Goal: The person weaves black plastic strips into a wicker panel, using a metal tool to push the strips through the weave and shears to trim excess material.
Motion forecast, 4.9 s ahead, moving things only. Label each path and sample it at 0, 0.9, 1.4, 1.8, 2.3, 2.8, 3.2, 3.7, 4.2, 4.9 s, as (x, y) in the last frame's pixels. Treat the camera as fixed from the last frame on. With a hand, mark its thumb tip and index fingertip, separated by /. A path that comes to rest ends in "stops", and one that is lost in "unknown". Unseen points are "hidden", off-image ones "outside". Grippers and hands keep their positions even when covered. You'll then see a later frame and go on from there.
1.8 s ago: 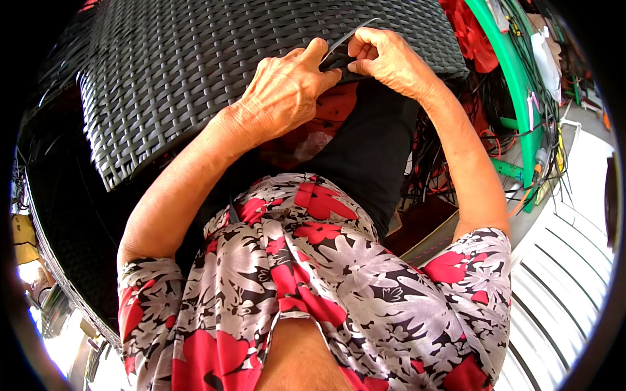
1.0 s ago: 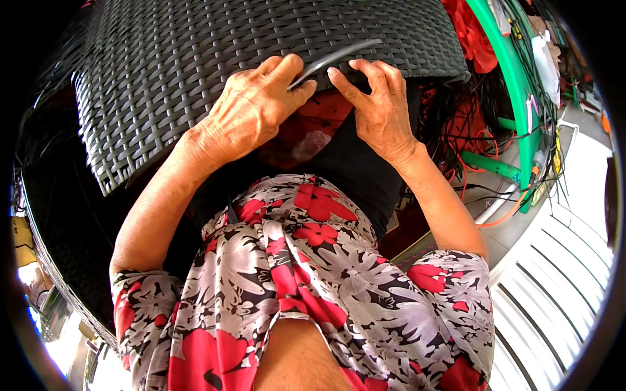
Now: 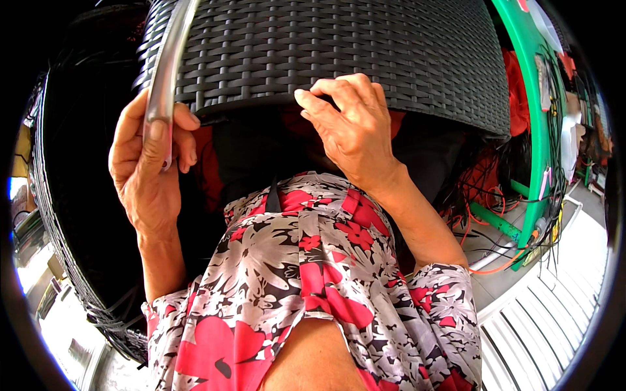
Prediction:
pointed metal weaving tool: (166, 68) (230, 138) (242, 133) (253, 133) (244, 141) (258, 149) (251, 150) (254, 141) (257, 101) (245, 93)
black woven wicker panel: (328, 47) (354, 26) stops
black plastic strip: (308, 99) (385, 107) (370, 108) (366, 109) (360, 104) (355, 87) (318, 84) (314, 84) (311, 80) (334, 87)
left hand: (157, 119)/(165, 81) (194, 158)/(201, 134) (203, 154)/(215, 132) (217, 161)/(227, 136) (215, 174)/(223, 147) (237, 177)/(252, 137) (224, 183)/(246, 141) (221, 167)/(253, 131) (214, 107)/(253, 100) (228, 89)/(235, 87)
right hand: (315, 114)/(306, 98) (434, 76)/(420, 61) (390, 93)/(379, 70) (388, 95)/(377, 74) (375, 84)/(366, 81) (354, 88)/(355, 74) (323, 82)/(335, 79) (325, 79)/(334, 77) (322, 74)/(330, 73) (351, 90)/(357, 92)

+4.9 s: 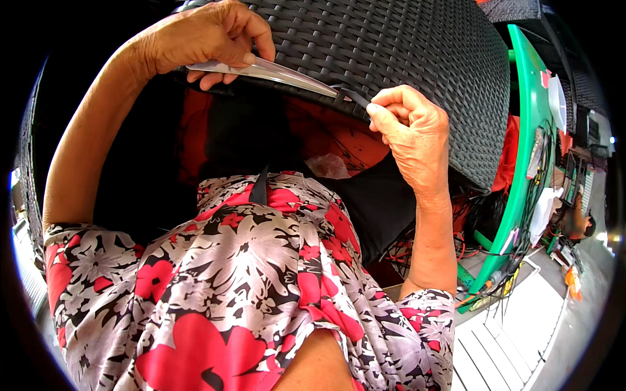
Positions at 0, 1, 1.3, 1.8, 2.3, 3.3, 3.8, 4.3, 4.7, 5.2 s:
pointed metal weaving tool: (269, 71) (259, 68) (261, 66) (259, 63) (253, 63) (257, 72) (261, 67) (212, 26) (198, 80) (191, 89)
black plastic strip: (358, 98) (352, 102) (357, 106) (360, 109) (358, 104) (352, 98) (348, 94) (335, 93) (329, 84) (332, 103)
left hand: (255, 61)/(261, 62) (256, 57)/(264, 69) (259, 50)/(267, 64) (259, 43)/(267, 61) (261, 44)/(266, 64) (245, 56)/(246, 61) (248, 52)/(238, 65) (155, 23)/(150, 46) (162, 66)/(155, 88) (165, 83)/(178, 83)
right hand: (373, 107)/(377, 111) (374, 111)/(372, 115) (375, 119)/(372, 115) (377, 119)/(373, 111) (377, 111)/(372, 106) (364, 103)/(379, 106) (354, 102)/(367, 104) (342, 102)/(341, 92) (337, 78)/(357, 67) (354, 95)/(360, 91)

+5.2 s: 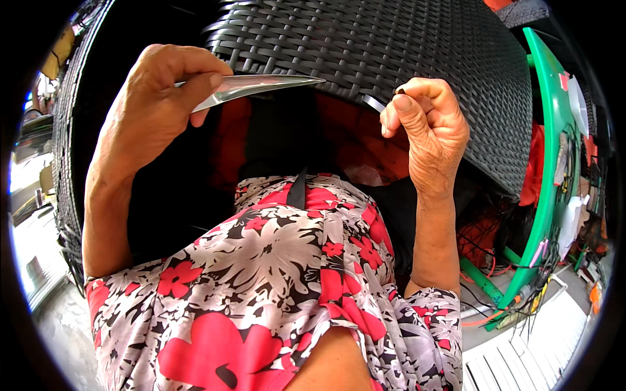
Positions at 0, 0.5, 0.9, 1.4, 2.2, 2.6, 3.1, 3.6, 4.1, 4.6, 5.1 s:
pointed metal weaving tool: (245, 85) (253, 77) (292, 91) (295, 121) (274, 60) (285, 57) (286, 59) (286, 59) (286, 60) (297, 77) (295, 82)
black plastic strip: (377, 104) (371, 111) (369, 112) (365, 104) (360, 92) (363, 90) (363, 84) (368, 91) (379, 95) hidden hidden
left hand: (221, 76)/(232, 79) (232, 65)/(241, 60) (244, 129)/(271, 86) (267, 173)/(285, 142) (252, 38)/(255, 48) (268, 37)/(271, 37) (273, 39)/(273, 45) (266, 40)/(259, 50) (266, 42)/(260, 52) (272, 59)/(277, 64) (269, 65)/(266, 74)
right hand: (396, 96)/(400, 92) (390, 111)/(387, 104) (387, 113)/(384, 107) unknown

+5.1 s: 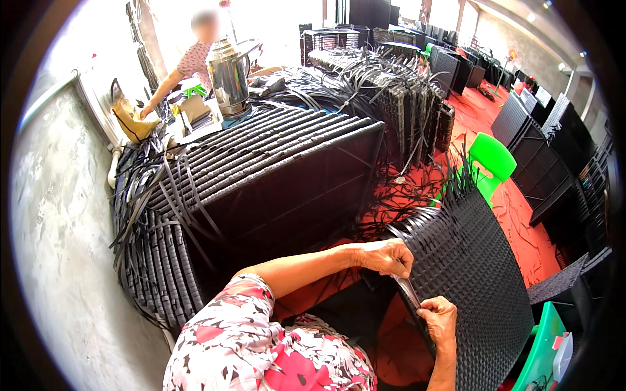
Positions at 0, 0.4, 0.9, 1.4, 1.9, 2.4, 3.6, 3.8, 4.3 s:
pointed metal weaving tool: (408, 291) (413, 298) (391, 240) (389, 258) (398, 253) (397, 255) (383, 225) (377, 221) (371, 222)
black plastic strip: hidden hidden hidden (435, 291) (420, 294) (415, 292) (413, 280) (408, 280) (435, 269)
left hand: (407, 278)/(400, 279) (409, 284)/(406, 280) (383, 216)/(375, 220) (388, 243)/(380, 244) (398, 235)/(392, 232) (396, 236)/(392, 235) (376, 197)/(369, 195) (368, 197)/(362, 196) (358, 192)/(363, 187)
right hand: (420, 311)/(423, 308) (425, 308)/(426, 307) (449, 272)/(449, 277) (439, 289)/(437, 284) (426, 298)/(425, 300) (422, 295)/(420, 297) (408, 286)/(416, 276) (407, 284)/(413, 276) (433, 268)/(436, 262)

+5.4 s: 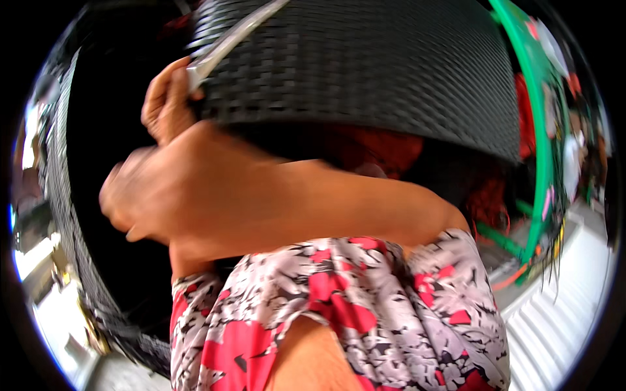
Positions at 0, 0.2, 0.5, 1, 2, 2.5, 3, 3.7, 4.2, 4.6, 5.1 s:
pointed metal weaving tool: (230, 41) (186, 92) (154, 142) (169, 128) (204, 106) (200, 109) (200, 108) (189, 114) (150, 136) stops
black plastic strip: (295, 88) (308, 90) (320, 108) (295, 100) (273, 108) (268, 103) (274, 101) (267, 98) (252, 101) (215, 71) (242, 71)
left hand: (175, 70)/(177, 60) (141, 100)/(138, 87) (122, 133)/(116, 122) (144, 116)/(144, 107) (171, 89)/(174, 87) (170, 95)/(173, 92) (169, 93)/(174, 90) (158, 101)/(163, 96) (109, 153)/(106, 142) (120, 142)/(117, 132) (120, 137)/(117, 125)
right hand: (163, 208)/(160, 184) (415, 47)/(390, 40) (389, 72)/(383, 66) (349, 73)/(327, 61) (276, 102)/(281, 102) (262, 97)/(268, 89) (277, 96)/(294, 95) (271, 92)/(268, 85) (264, 97)/(258, 93) (192, 55)/(202, 43) (242, 40)/(236, 40)

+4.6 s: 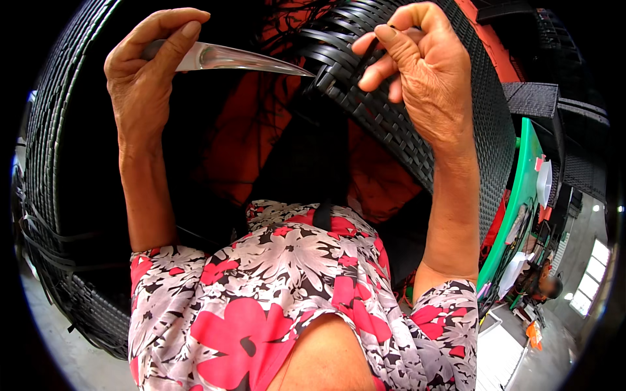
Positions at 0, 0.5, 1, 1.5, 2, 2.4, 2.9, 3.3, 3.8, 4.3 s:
pointed metal weaving tool: (230, 57) (237, 53) (233, 54) (269, 54) (256, 52) (258, 51) (263, 60) (310, 59) (298, 40) outside
black woven wicker panel: (469, 98) (469, 98) (469, 98) (469, 98) (469, 98) (469, 98) (469, 98) (469, 98) (431, 116) (477, 100)
black plastic strip: (370, 59) (383, 79) (381, 82) (356, 94) (345, 84) (343, 71) (349, 77) (354, 76) (354, 76) hidden
left hand: (186, 28)/(191, 14) (198, 22)/(206, 5) (196, 24)/(202, 2) (236, 23)/(245, 21) (237, 18)/(238, 20) (227, 14)/(232, 12) (214, 33)/(223, 29) (263, 79)/(284, 53) (298, 71)/(298, 72) (269, 27)/(246, 41)
right hand: (375, 28)/(382, 27) (415, 62)/(403, 53) (414, 67)/(402, 60) (360, 78)/(362, 77) (355, 85)/(356, 82) (341, 75)/(348, 67) (353, 76)/(366, 81) (416, 84)/(413, 80) (437, 157)/(444, 150) (417, 153)/(430, 146)

